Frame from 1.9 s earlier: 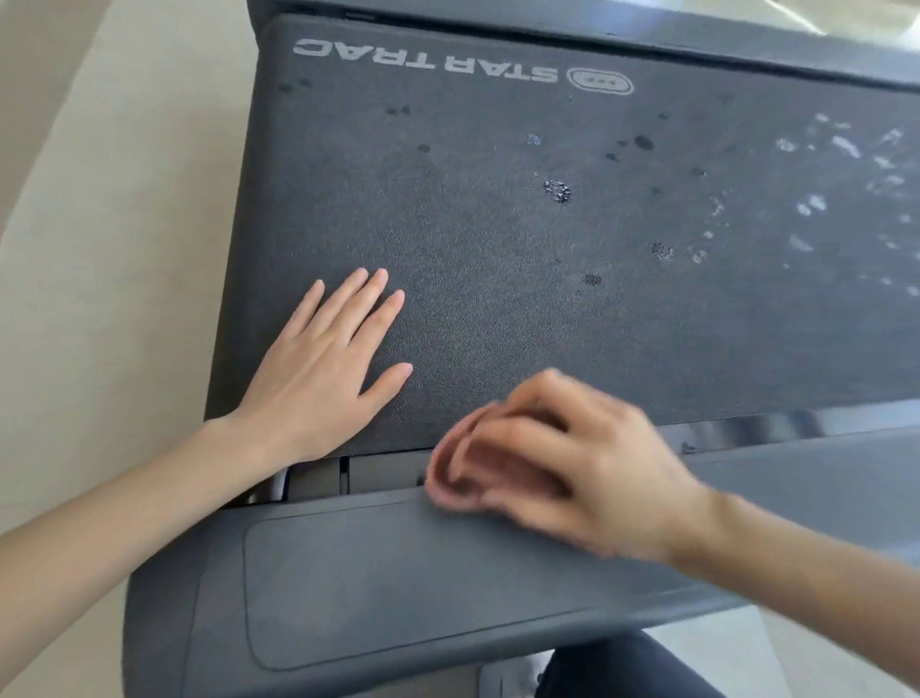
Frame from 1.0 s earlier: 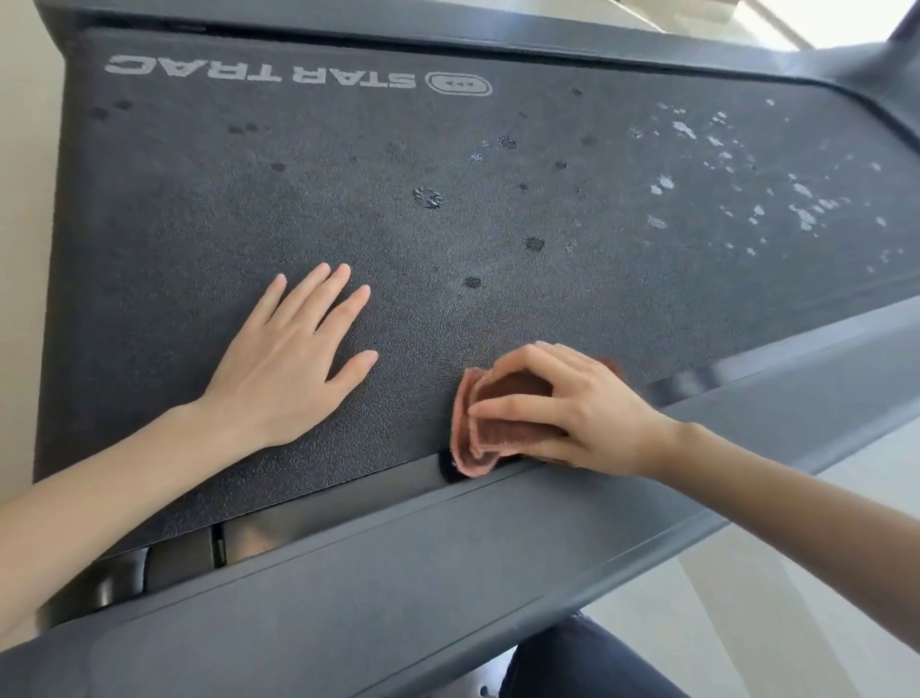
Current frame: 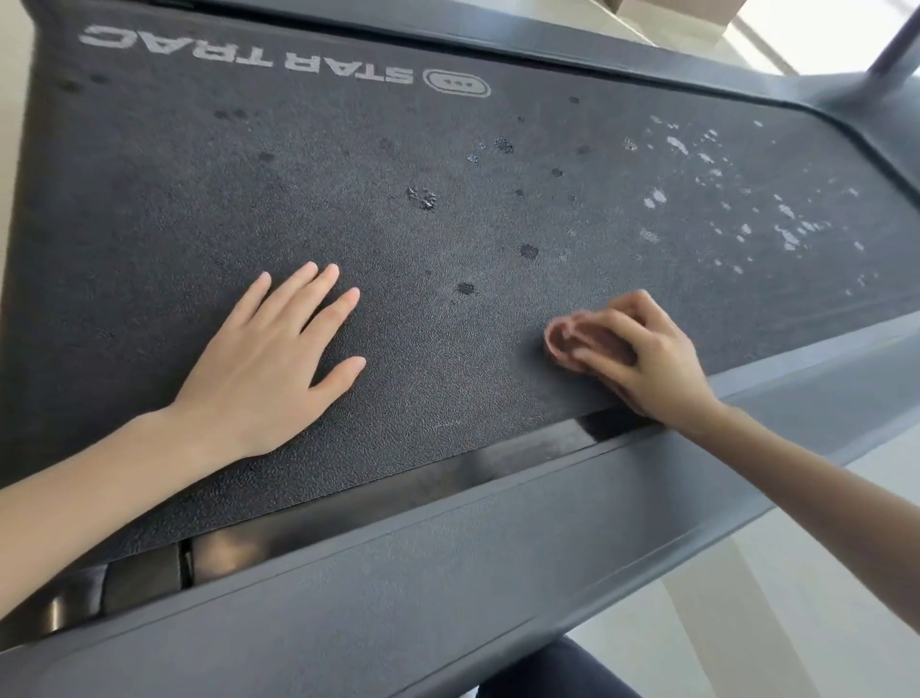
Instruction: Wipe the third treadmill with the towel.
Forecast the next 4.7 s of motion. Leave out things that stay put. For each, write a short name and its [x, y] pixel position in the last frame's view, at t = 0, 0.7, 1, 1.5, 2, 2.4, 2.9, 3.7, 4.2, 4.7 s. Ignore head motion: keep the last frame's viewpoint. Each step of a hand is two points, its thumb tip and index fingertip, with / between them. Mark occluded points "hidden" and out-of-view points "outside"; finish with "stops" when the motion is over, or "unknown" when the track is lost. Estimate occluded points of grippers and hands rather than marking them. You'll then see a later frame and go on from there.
reddish-brown towel: [601, 345] [543, 233] [374, 233] [559, 218] [569, 268] [470, 298] [640, 300] [648, 258] [734, 230] [669, 262]
left hand: [360, 357]/[347, 293] [359, 356]/[346, 297] [333, 364]/[294, 295] [330, 364]/[293, 300] [332, 365]/[291, 303] [354, 353]/[330, 286] [344, 372]/[326, 305] [531, 315]/[514, 257] [565, 308]/[538, 263] [579, 301]/[540, 263]
right hand: [573, 346]/[578, 323] [530, 230]/[550, 213] [362, 235]/[384, 213] [551, 211]/[576, 202] [558, 269]/[569, 244] [453, 299]/[470, 270] [632, 295]/[660, 290] [635, 256]/[655, 242] [724, 224]/[741, 218] [666, 268]/[664, 247]

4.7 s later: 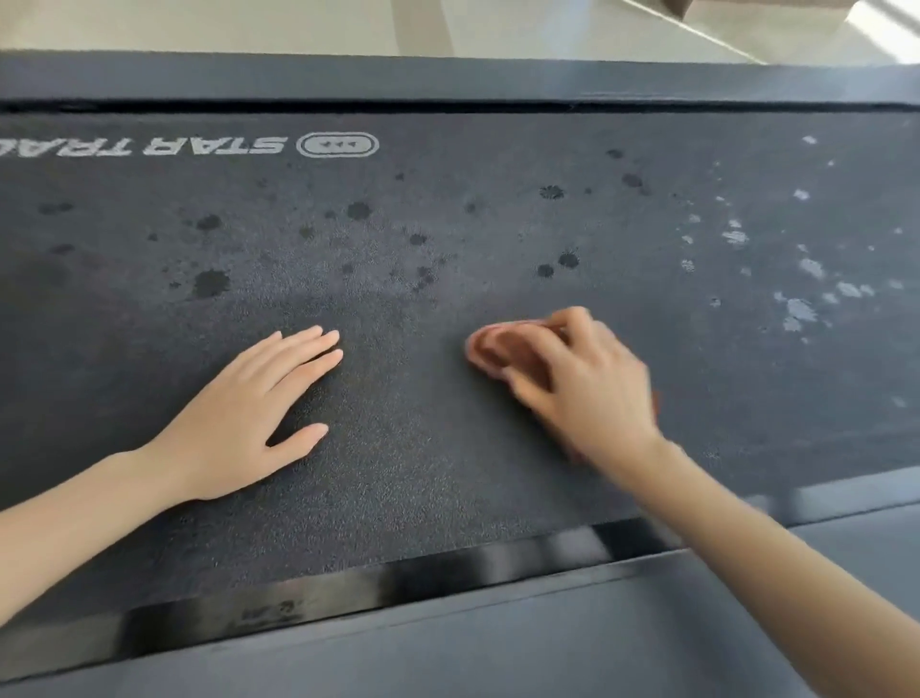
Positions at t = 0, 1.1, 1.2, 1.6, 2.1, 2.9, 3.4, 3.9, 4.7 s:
reddish-brown towel: [525, 357] [593, 382] [579, 392] [826, 378] [762, 377] [800, 295] [682, 309] outside outside
left hand: [335, 418]/[338, 356] [506, 422]/[506, 358] [505, 425]/[503, 362] [594, 391]/[597, 334] [591, 394]/[583, 345] [669, 394]/[625, 336] [672, 396]/[628, 334] [714, 380]/[675, 322] [813, 371]/[780, 323]
right hand: [514, 367]/[523, 337] [576, 389]/[614, 363] [566, 403]/[604, 372] [815, 373]/[855, 363] [736, 373]/[754, 344] [794, 293]/[798, 272] [685, 318]/[692, 305] outside outside

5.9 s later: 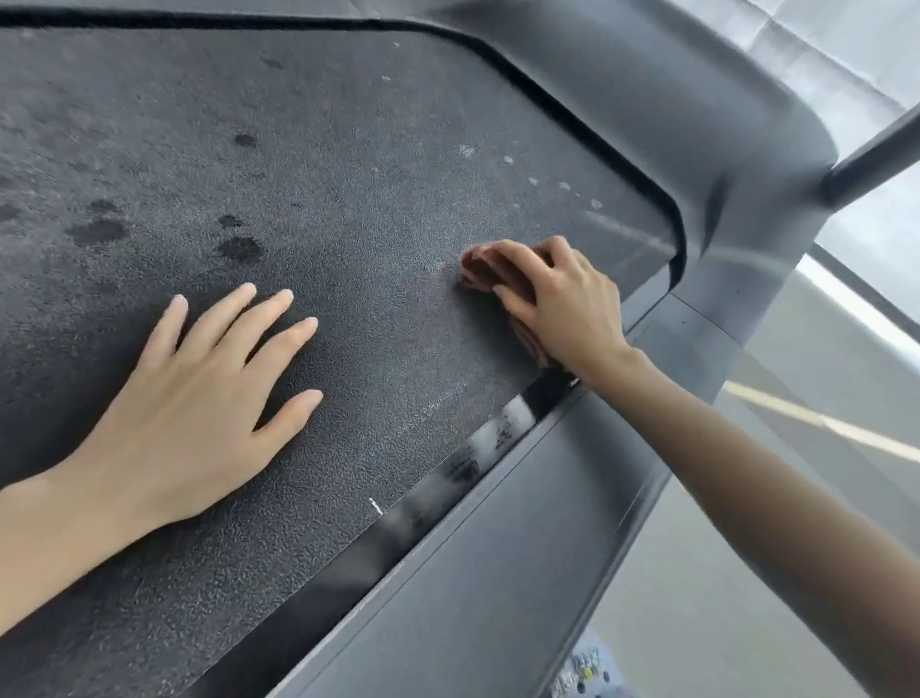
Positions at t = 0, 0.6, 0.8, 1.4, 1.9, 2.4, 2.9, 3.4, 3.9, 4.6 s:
reddish-brown towel: [510, 278] [566, 234] [623, 189] [572, 210] [510, 167] [624, 186] [583, 227] [513, 220] [477, 214] outside
left hand: [312, 396]/[300, 340] [485, 279]/[464, 235] [481, 286]/[462, 244] [478, 284]/[465, 246] [481, 282]/[465, 246] [473, 285]/[466, 240] [478, 285]/[462, 245] [478, 284]/[467, 235] [268, 456]/[238, 381] unknown
right hand: [499, 285]/[499, 244] [559, 241]/[560, 208] [620, 191]/[634, 174] [567, 213]/[566, 192] [509, 170]/[518, 155] [618, 185]/[628, 170] [580, 233]/[577, 206] [516, 233]/[521, 212] [469, 224]/[473, 197] outside

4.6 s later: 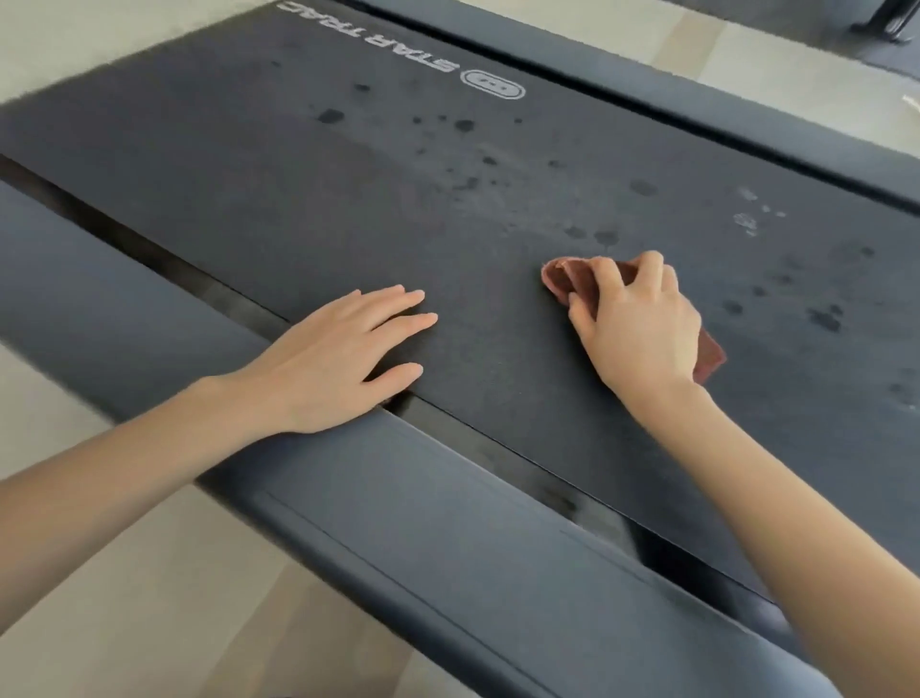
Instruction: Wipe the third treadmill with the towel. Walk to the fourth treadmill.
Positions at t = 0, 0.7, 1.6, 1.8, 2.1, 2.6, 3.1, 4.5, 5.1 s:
reddish-brown towel: [586, 288] [281, 190] outside outside hidden hidden hidden hidden hidden
left hand: [419, 362]/[436, 307] [43, 267]/[94, 228] outside outside unknown
right hand: [581, 290]/[606, 269] [261, 193]/[291, 173] outside outside unknown

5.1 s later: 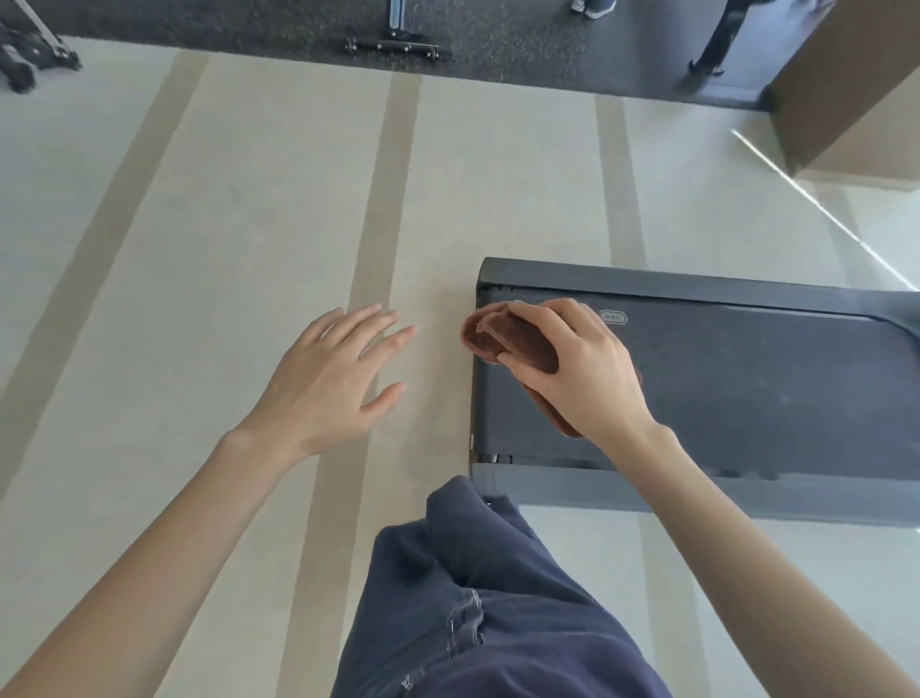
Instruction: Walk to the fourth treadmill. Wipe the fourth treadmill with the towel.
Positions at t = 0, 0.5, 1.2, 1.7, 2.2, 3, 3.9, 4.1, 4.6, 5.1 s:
reddish-brown towel: [523, 343] [495, 321] [540, 195] [494, 143] [428, 91] [527, 61] [635, 95] [642, 104] [604, 158] [534, 276]
left hand: [403, 378]/[404, 331] [396, 320]/[404, 291] [461, 157]/[480, 153] [441, 97]/[469, 104] [400, 51]/[433, 56] [515, 24]/[544, 34] [653, 60]/[667, 83] [680, 71]/[688, 95] [641, 151]/[643, 171] [565, 272]/[561, 287]
right hand: [508, 350]/[516, 307] [482, 327]/[497, 292] [526, 198]/[550, 177] [482, 142]/[510, 132] [422, 91]/[448, 82] [519, 60]/[544, 59] [635, 91]/[650, 102] [642, 100]/[653, 113] [606, 154]/[611, 168] [536, 273]/[538, 283]

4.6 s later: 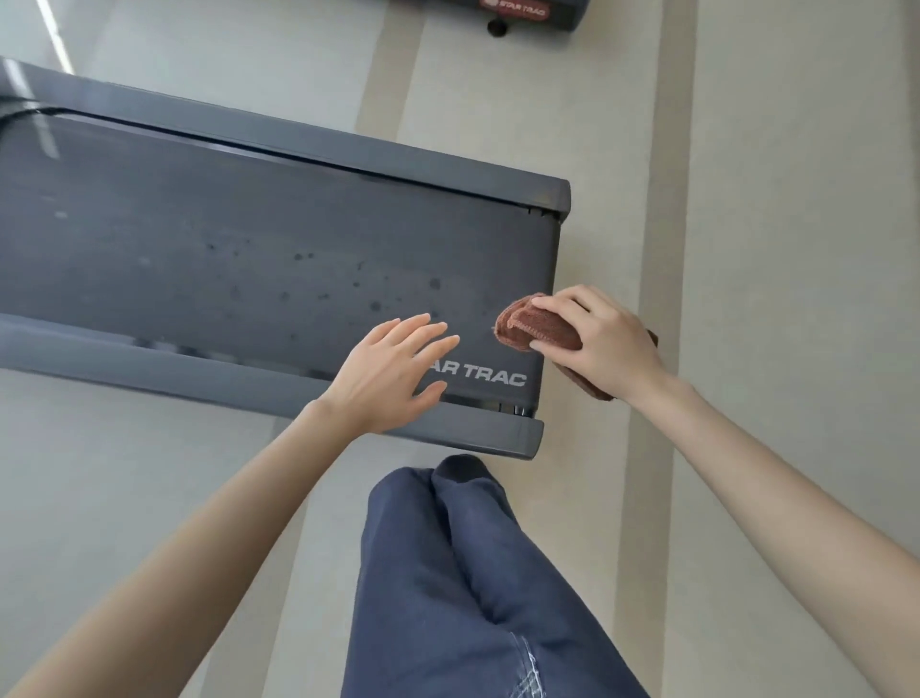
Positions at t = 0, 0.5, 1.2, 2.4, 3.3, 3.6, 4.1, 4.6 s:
reddish-brown towel: [546, 331] [510, 365] [500, 380] [471, 329] [450, 333] [446, 259] [432, 362] [394, 266]
left hand: [440, 381]/[449, 336] [454, 381]/[464, 359] [459, 385]/[465, 366] [432, 376]/[440, 360] [410, 383]/[414, 364] [408, 381]/[414, 364] [390, 378]/[392, 362] [389, 377]/[390, 358]
right hand: [537, 342]/[540, 304] [505, 371]/[507, 352] [490, 383]/[497, 370] [463, 332]/[466, 321] [444, 337]/[446, 325] [438, 258]/[447, 247] [427, 369]/[425, 357] [388, 270]/[391, 255]

